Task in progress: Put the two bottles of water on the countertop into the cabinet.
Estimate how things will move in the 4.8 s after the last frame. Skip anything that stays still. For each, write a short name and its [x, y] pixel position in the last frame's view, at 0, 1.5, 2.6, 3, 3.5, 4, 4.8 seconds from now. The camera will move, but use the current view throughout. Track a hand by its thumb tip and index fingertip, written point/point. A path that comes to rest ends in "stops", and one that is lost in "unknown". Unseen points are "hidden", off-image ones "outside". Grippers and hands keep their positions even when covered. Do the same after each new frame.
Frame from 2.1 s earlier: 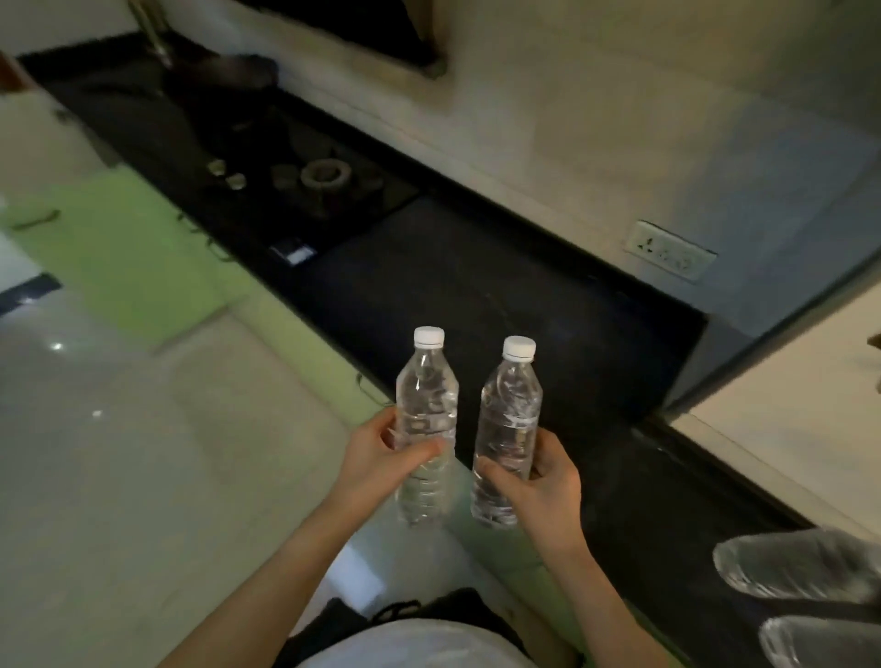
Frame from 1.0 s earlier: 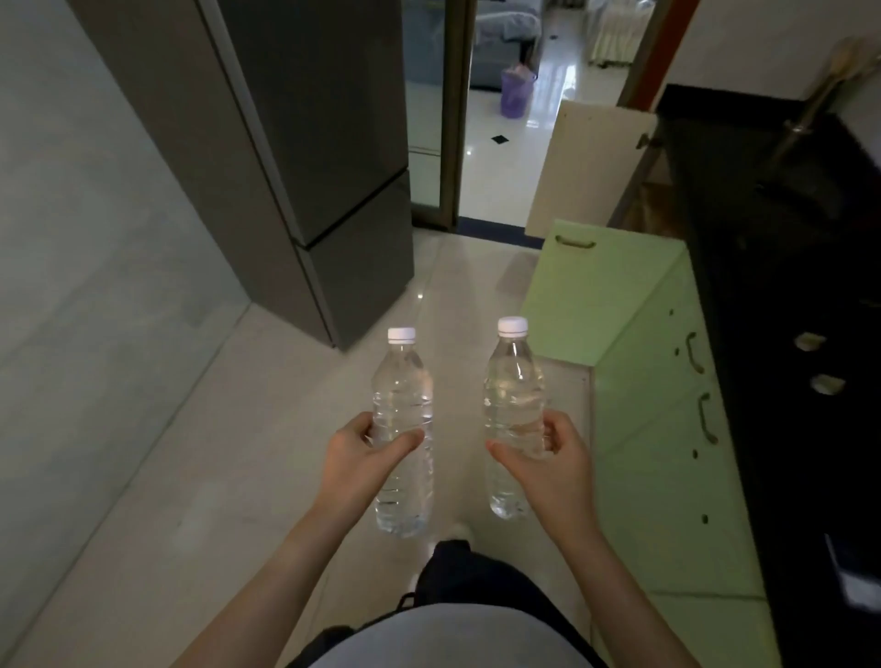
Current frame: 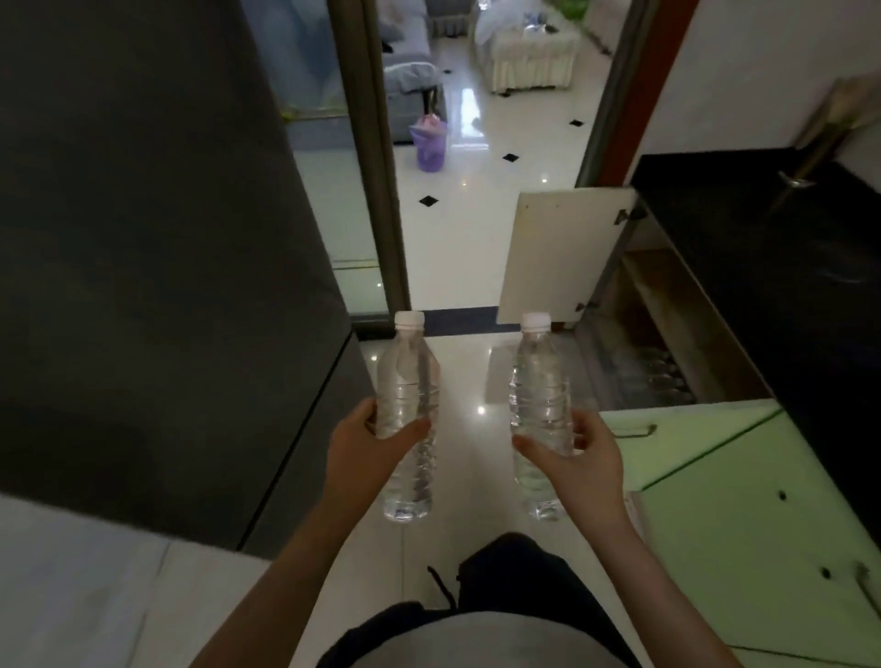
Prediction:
clear water bottle with white cap: [407, 419] [643, 186] [613, 354] [620, 359] [629, 355] [631, 354] [638, 355]
clear water bottle with white cap: [540, 417] [671, 222] [626, 385] [634, 400] [637, 394] [639, 392] [648, 395]
left hand: [423, 425]/[404, 415] [629, 231]/[621, 231] [614, 373]/[612, 373] [628, 372]/[624, 374] [644, 368]/[637, 369] [647, 369]/[640, 365] [643, 373]/[645, 365]
right hand: [517, 443]/[548, 421] [641, 250]/[664, 261] [611, 394]/[624, 399] [631, 406]/[639, 413] [639, 405]/[640, 404] [641, 405]/[645, 403] [646, 406]/[655, 404]

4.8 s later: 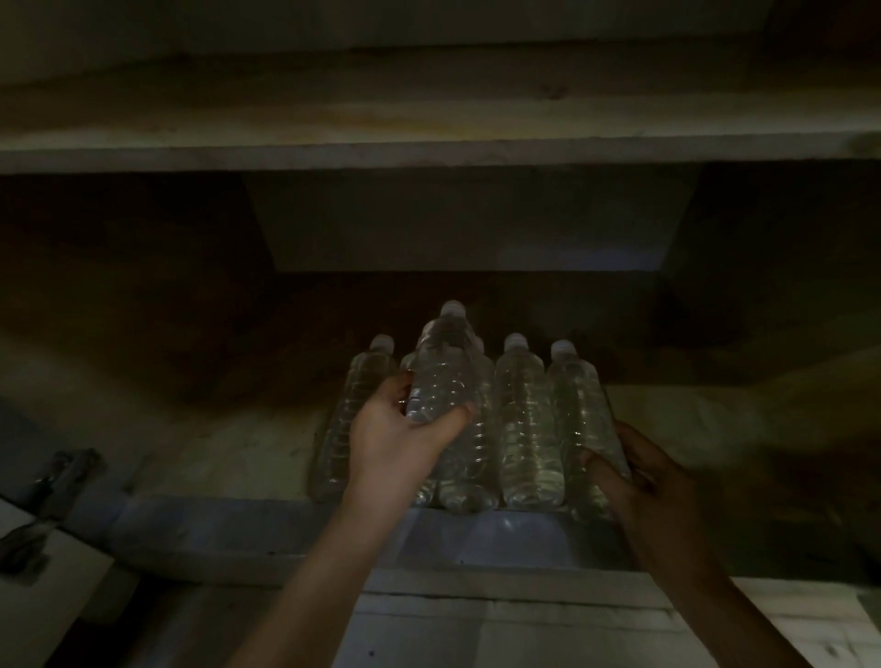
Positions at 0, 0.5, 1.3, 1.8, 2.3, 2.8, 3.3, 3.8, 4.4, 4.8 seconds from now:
clear water bottle with white cap: [446, 386] [451, 398] [463, 342] [463, 342] hidden hidden hidden hidden hidden hidden
clear water bottle with white cap: [582, 430] [588, 422] [607, 399] [607, 399] hidden hidden hidden hidden hidden hidden
left hand: [476, 408]/[449, 387] [480, 457]/[431, 388] outside/[434, 650] unknown
right hand: [582, 452]/[583, 421] [578, 468]/[603, 421] outside/[674, 646] unknown

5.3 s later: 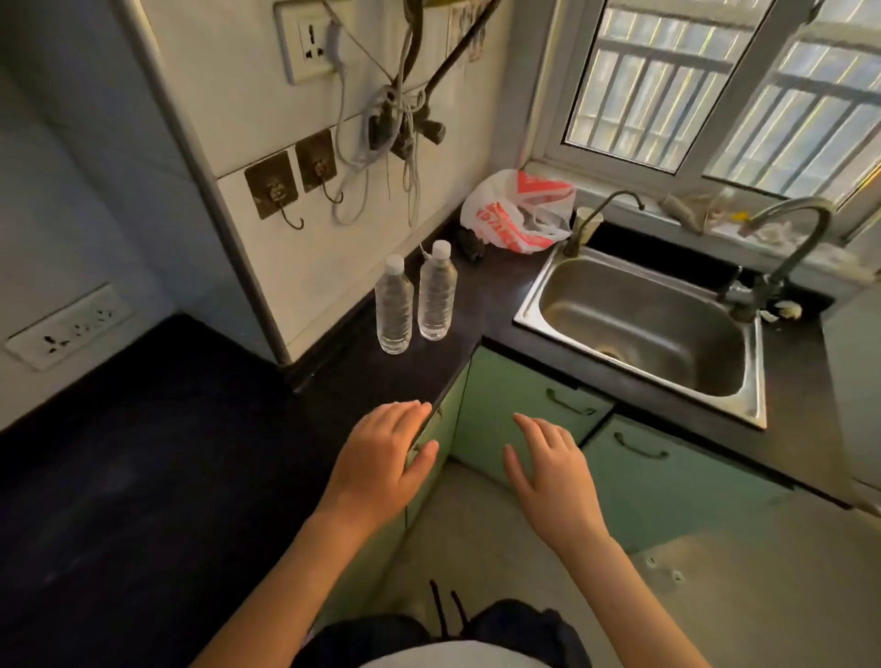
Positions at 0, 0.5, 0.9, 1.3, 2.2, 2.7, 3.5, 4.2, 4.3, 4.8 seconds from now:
clear water bottle with white cap: [394, 307] [394, 307] [392, 306] [394, 313] outside outside hidden hidden hidden hidden
clear water bottle with white cap: [436, 293] [436, 293] [437, 290] [431, 299] [367, 658] outside hidden hidden hidden hidden
left hand: [432, 441]/[426, 409] [418, 341]/[396, 324] [420, 317]/[368, 300] [422, 312]/[386, 308] outside outside unknown
right hand: [508, 449]/[517, 418] [480, 337]/[478, 316] [452, 300]/[444, 267] [443, 312]/[429, 288] outside outside unknown

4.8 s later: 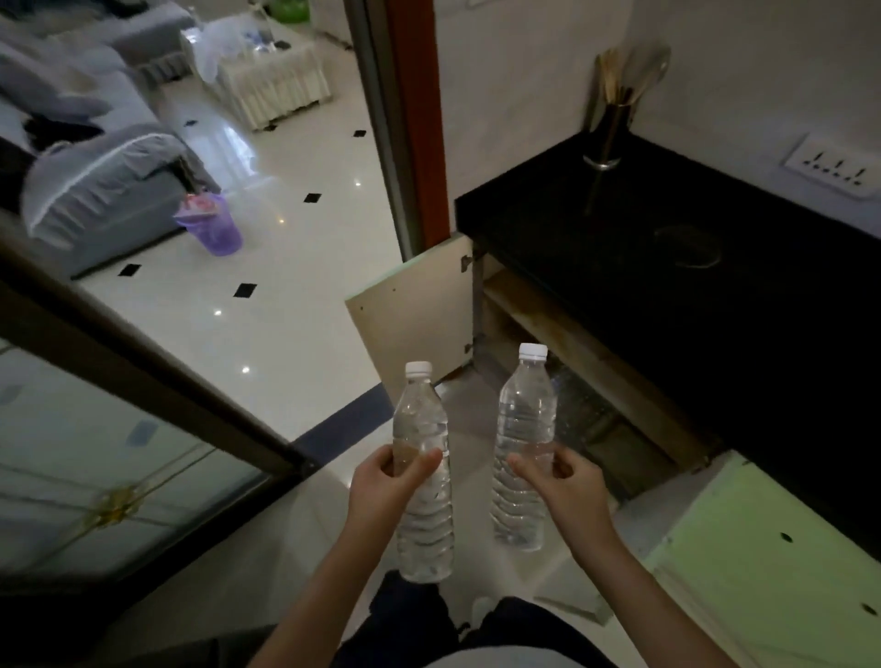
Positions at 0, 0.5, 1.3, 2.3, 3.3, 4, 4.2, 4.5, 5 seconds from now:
clear water bottle with white cap: [421, 474] [443, 340] [498, 394] [545, 420] [555, 426] [555, 426] [555, 426] [553, 420] [533, 369]
clear water bottle with white cap: [524, 449] [522, 374] [532, 426] [596, 455] [597, 451] [609, 435] stops
left hand: [438, 454]/[428, 456] [459, 328]/[454, 336] [507, 395]/[505, 395] [553, 414]/[553, 418] [564, 420]/[561, 425] [564, 419]/[564, 424] [564, 420]/[563, 424] [559, 413]/[559, 417] [538, 369]/[533, 368]
right hand: [514, 462]/[520, 455] [500, 364]/[510, 364] [520, 417]/[526, 415] [585, 444]/[586, 449] [586, 451]/[590, 445] [598, 433]/[607, 429] [597, 432]/[609, 431] [589, 422]/[601, 414] [563, 408]/[570, 399]

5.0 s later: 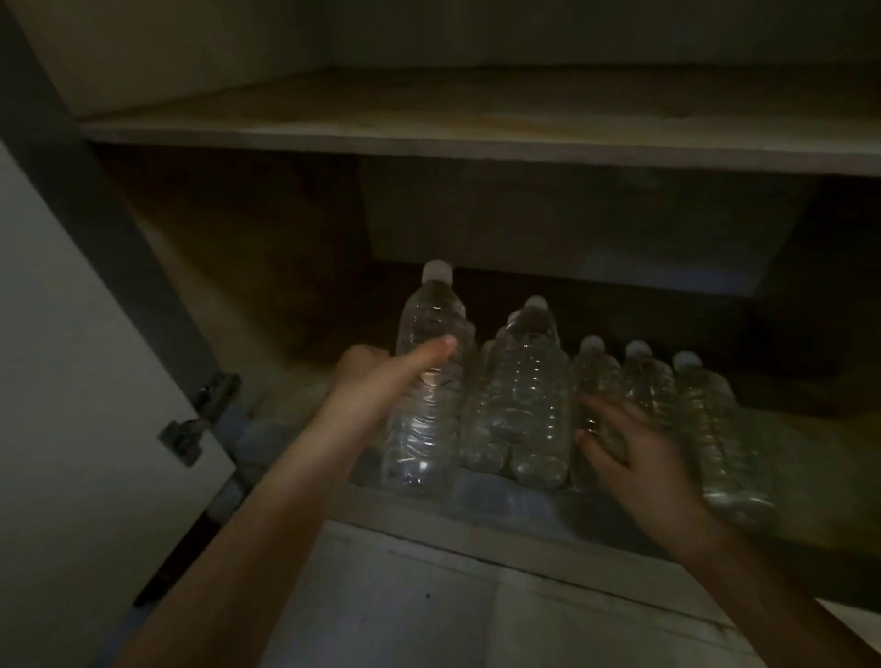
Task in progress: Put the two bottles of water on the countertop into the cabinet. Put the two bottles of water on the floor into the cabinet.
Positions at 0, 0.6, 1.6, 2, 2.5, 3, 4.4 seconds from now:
clear water bottle with white cap: [428, 381] [457, 398] [459, 385] [468, 363] [466, 364] [463, 75] hidden
left hand: [459, 337]/[429, 365] [489, 353]/[446, 385] [470, 431]/[456, 385] [482, 386]/[456, 352] [468, 380]/[456, 360] unknown
right hand: [579, 436]/[574, 398] [577, 453]/[571, 420] [577, 455]/[573, 423] [578, 455]/[573, 423] [589, 438]/[584, 414] outside/[865, 295] unknown

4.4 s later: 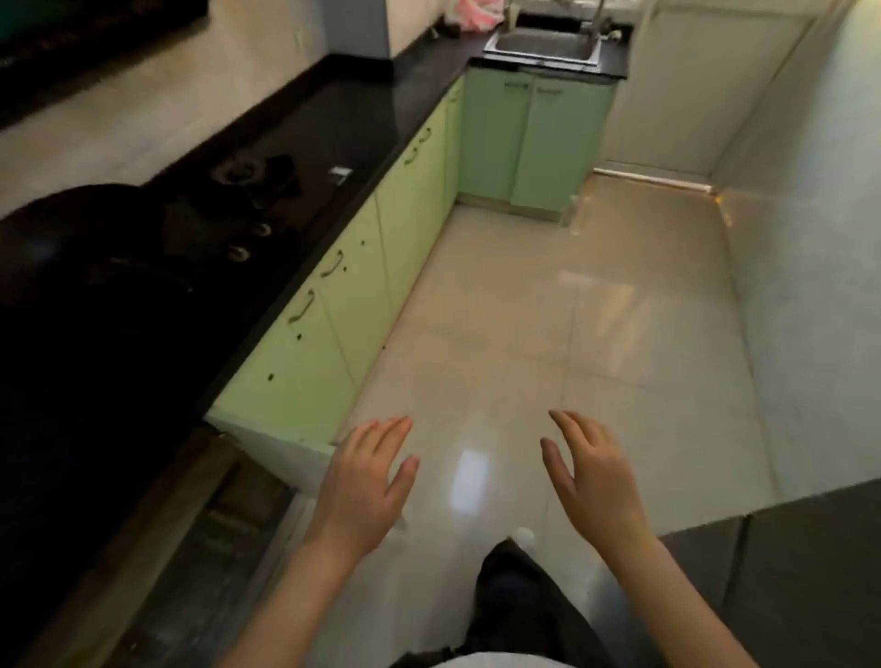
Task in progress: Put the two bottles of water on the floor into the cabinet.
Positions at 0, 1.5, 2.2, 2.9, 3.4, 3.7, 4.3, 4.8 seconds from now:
water bottle with green-and-white cap: [567, 212] [567, 212] [567, 212] [567, 212] [565, 214] [566, 213] [610, 153] [659, 41]
water bottle with green-and-white cap: [582, 213] [582, 213] [582, 213] [582, 213] [581, 215] [582, 215] [633, 157] [684, 51]
left hand: [417, 451]/[409, 427] [625, 115]/[620, 119] [625, 69]/[614, 79] [587, 167]/[578, 164] [569, 220]/[563, 211] [569, 220]/[568, 210] [615, 157]/[612, 149] [671, 38]/[661, 40]
right hand: [547, 440]/[553, 419] [680, 122]/[683, 126] [659, 77]/[658, 84] [610, 161]/[620, 159] [575, 218]/[585, 211] [576, 219]/[584, 212] [626, 158]/[633, 156] [676, 52]/[682, 49]

